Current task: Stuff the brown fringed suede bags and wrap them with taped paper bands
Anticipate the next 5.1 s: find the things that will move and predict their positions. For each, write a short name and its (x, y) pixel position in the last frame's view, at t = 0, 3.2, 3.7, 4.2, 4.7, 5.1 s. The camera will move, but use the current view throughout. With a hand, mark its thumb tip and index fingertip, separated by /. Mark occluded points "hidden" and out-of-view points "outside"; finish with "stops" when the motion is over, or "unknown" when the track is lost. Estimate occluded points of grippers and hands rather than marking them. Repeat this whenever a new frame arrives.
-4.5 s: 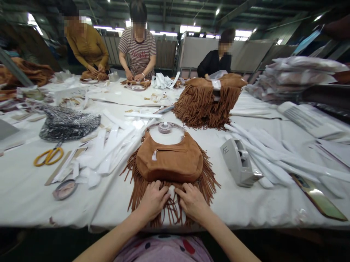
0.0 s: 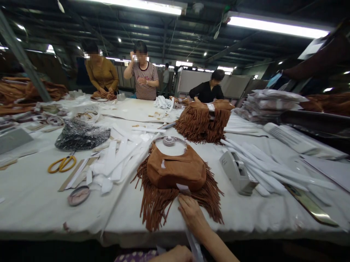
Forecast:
translucent white paper band: (190, 231) (187, 250) (177, 189) (171, 155) (172, 150) (187, 210)
left hand: outside (172, 151)/(169, 150) (171, 148)/(169, 147) (172, 142)/(171, 142) (168, 135)/(165, 134) (168, 160)/(167, 154)
right hand: (183, 206)/(177, 197) (186, 217)/(179, 195) (181, 222)/(175, 201) (178, 215)/(175, 200) (178, 220)/(176, 197) (182, 213)/(179, 197)

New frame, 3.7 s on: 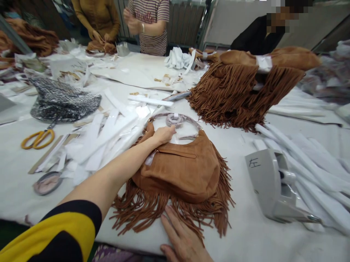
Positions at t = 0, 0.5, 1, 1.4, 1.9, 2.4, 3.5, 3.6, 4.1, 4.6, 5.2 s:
brown fringed suede bag: (178, 167) (178, 167) (178, 167) (178, 167) (178, 167) (176, 165) (175, 167) (176, 166) (176, 167) (173, 165) (170, 165)
translucent white paper band: (175, 181) (176, 138) (176, 133) (180, 223) stops
left hand: (174, 131)/(172, 129) (177, 123)/(176, 122) (170, 113)/(167, 110) (157, 160)/(159, 148) (142, 215)/(140, 191) (135, 200)/(143, 198) (140, 149)/(142, 159) (140, 149)/(142, 159) (137, 152)/(137, 157) (210, 166)/(198, 169) (211, 182)/(209, 184)
right hand: (166, 243)/(161, 216) (162, 236)/(163, 212) (162, 240)/(164, 211) (168, 232)/(168, 213) (192, 223)/(197, 209) (217, 213)/(206, 205) (222, 165)/(218, 172) (220, 164)/(217, 171) (222, 169)/(221, 177) (232, 184)/(226, 194) (231, 187)/(225, 195)

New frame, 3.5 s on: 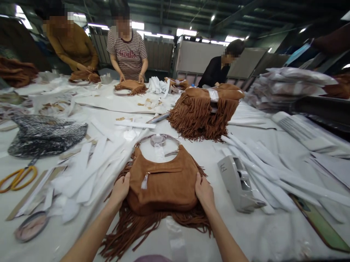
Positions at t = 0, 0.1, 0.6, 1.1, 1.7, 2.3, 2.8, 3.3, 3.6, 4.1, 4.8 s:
left hand: (131, 172)/(133, 181) (131, 172)/(133, 180) (128, 175)/(128, 180) (187, 178)/(180, 181) (193, 191)/(191, 193) (194, 190)/(192, 192) unknown
right hand: (199, 174)/(198, 181) (198, 174)/(197, 181) (200, 178)/(201, 184) (207, 189)/(205, 199) (207, 192)/(204, 200) (208, 189)/(203, 193) unknown

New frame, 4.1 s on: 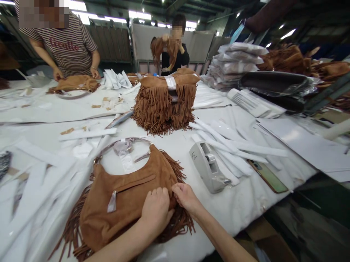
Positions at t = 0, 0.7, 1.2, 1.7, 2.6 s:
left hand: (171, 209)/(167, 199) (171, 200)/(165, 202) (171, 198)/(167, 197) (167, 193)/(166, 196) (166, 185)/(167, 192)
right hand: (175, 187)/(175, 192) (173, 194)/(170, 189) (176, 191)/(178, 202) (174, 193)/(173, 194) (166, 186)/(171, 191)

